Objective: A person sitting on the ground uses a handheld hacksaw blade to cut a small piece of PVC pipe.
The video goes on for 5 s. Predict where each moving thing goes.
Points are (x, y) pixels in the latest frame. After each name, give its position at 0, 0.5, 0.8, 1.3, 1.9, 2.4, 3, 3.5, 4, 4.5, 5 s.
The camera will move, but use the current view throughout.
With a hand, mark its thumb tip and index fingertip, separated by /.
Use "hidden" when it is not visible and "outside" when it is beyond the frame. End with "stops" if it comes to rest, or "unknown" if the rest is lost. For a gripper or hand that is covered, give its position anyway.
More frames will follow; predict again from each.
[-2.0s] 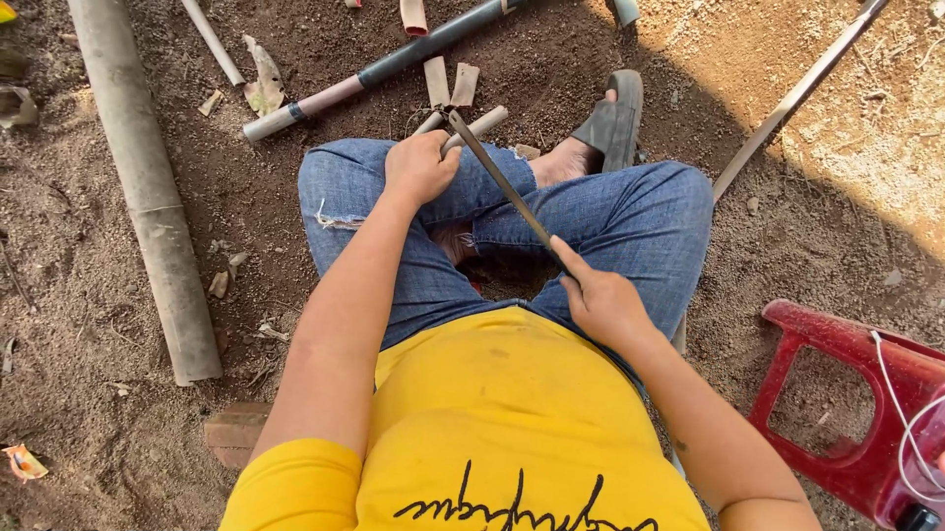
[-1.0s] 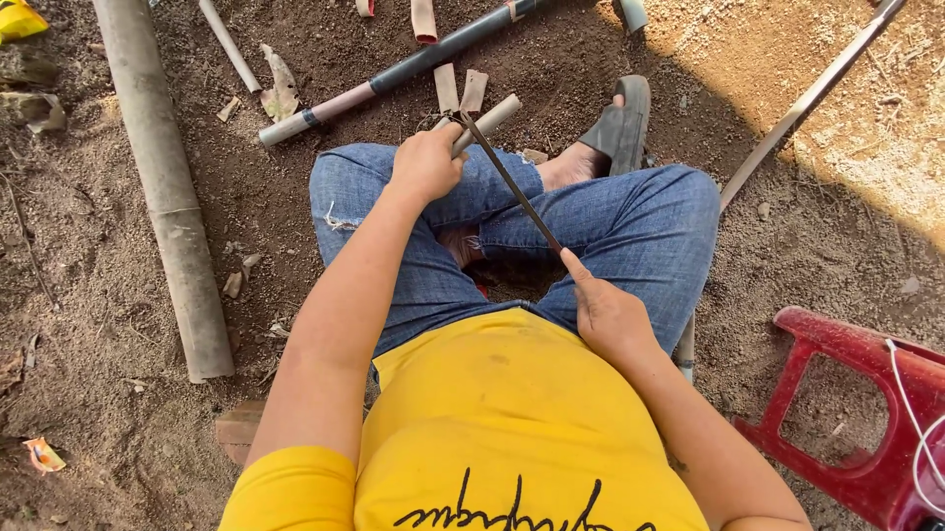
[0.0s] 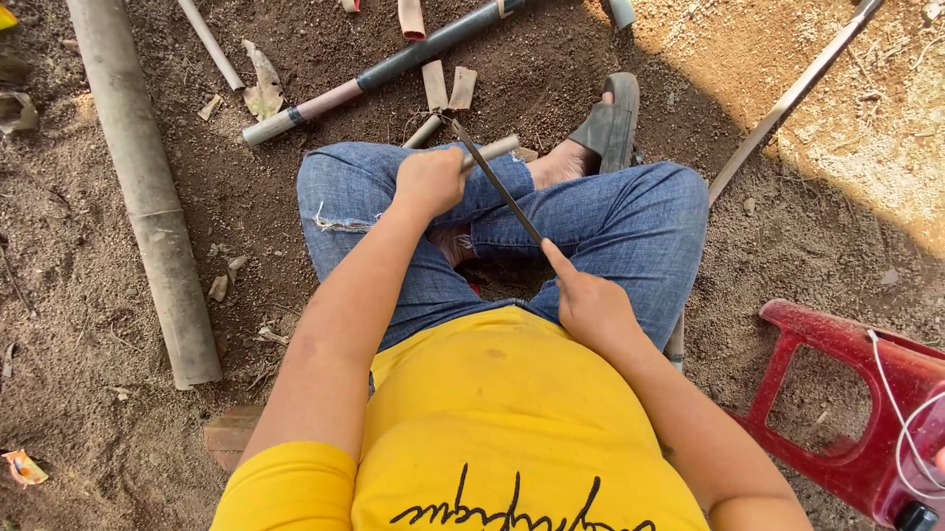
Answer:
dark hacksaw blade: (502, 192) (496, 180) (481, 165) (493, 173) (490, 166) (501, 183) (496, 187) (477, 159) (483, 162) (496, 183) (515, 202)
short grey PVC pipe piece: (475, 156) (473, 149) (468, 148) (459, 136) (459, 130) (462, 135) (472, 146) (480, 150) stops
left hand: (463, 171)/(450, 171) (462, 167)/(449, 169) (456, 168)/(444, 170) (445, 160)/(423, 162) (449, 155)/(425, 159) (454, 161)/(435, 166) (462, 165)/(449, 173) (469, 167)/(457, 172) stops
right hand: (568, 280)/(545, 240) (559, 266)/(539, 226) (538, 238)/(518, 198) (554, 256)/(531, 213) (547, 256)/(523, 214) (563, 267)/(541, 224) (559, 273)/(540, 234) (534, 238)/(516, 201) (541, 238)/(524, 199) (556, 262)/(537, 226) (585, 295)/(565, 256)

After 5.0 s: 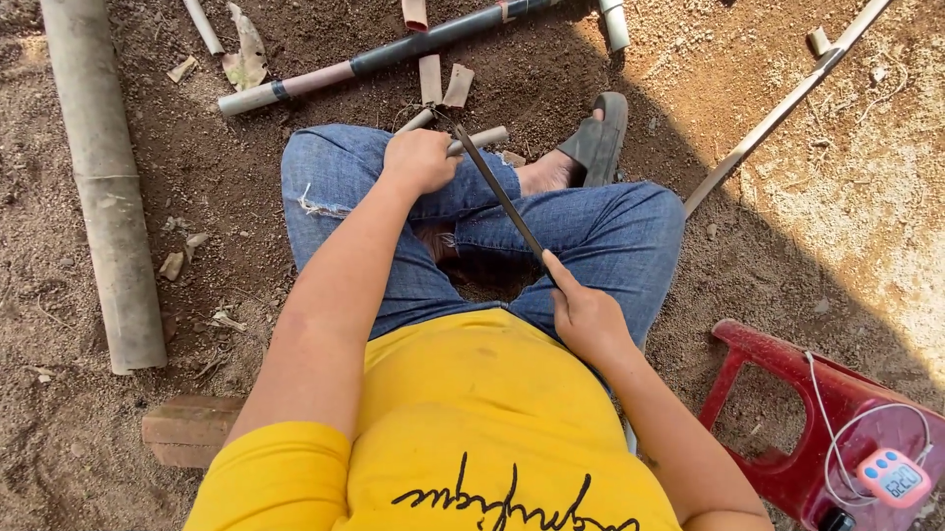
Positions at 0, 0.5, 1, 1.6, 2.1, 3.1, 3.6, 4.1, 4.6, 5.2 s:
dark hacksaw blade: (502, 196) (464, 145) (480, 164) (479, 170) (500, 197) (474, 167) (493, 194) (481, 180) (472, 164) (482, 181)
left hand: (454, 160)/(442, 161) (449, 159)/(437, 161) (451, 154)/(437, 159) (449, 156)/(434, 161) (452, 156)/(437, 158) (442, 161)/(429, 163) (443, 156)/(428, 159) (441, 155)/(427, 160) stops
right hand: (563, 291)/(547, 253) (513, 224)/(498, 187) (534, 249)/(517, 212) (531, 254)/(514, 219) (560, 286)/(543, 249) (526, 248)/(508, 212) (554, 281)/(536, 243) (535, 266)/(518, 228) (523, 246)/(507, 209) (538, 273)/(520, 234)

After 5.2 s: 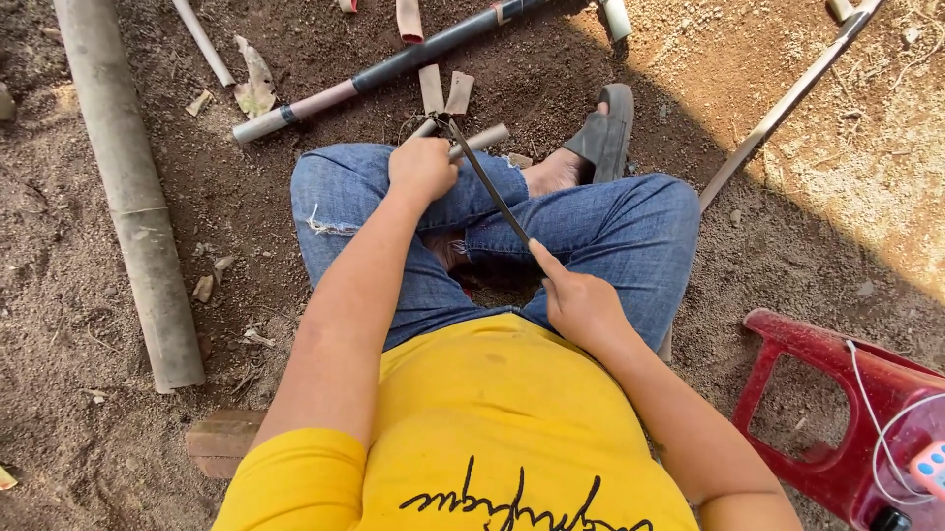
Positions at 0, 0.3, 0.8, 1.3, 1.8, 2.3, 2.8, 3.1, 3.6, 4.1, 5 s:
dark hacksaw blade: (495, 190) (480, 177) (490, 170) (494, 190) (495, 184) (481, 178) (475, 169) (472, 158) (470, 165) (468, 147) (468, 147)
short grey PVC pipe piece: (468, 145) (457, 146) (458, 128) (449, 120) (452, 123) (455, 134) (462, 138) (466, 140) (468, 154) (462, 142) (461, 130)
left hand: (451, 166)/(444, 163) (442, 164)/(435, 164) (442, 153)/(423, 153) (438, 146)/(420, 141) (442, 150)/(424, 150) (436, 154)/(426, 159) (443, 159)/(436, 157) (445, 162)/(440, 158) (443, 172)/(438, 168) (450, 161)/(435, 157) (435, 152)/(441, 143)
right hand: (555, 280)/(535, 241) (540, 259)/(520, 218) (534, 245)/(516, 204) (546, 271)/(520, 227) (545, 266)/(522, 222) (539, 265)/(522, 226) (533, 255)/(517, 217) (528, 235)/(509, 200) (515, 235)/(497, 200) (513, 224)/(513, 184) (501, 220)/(498, 204)

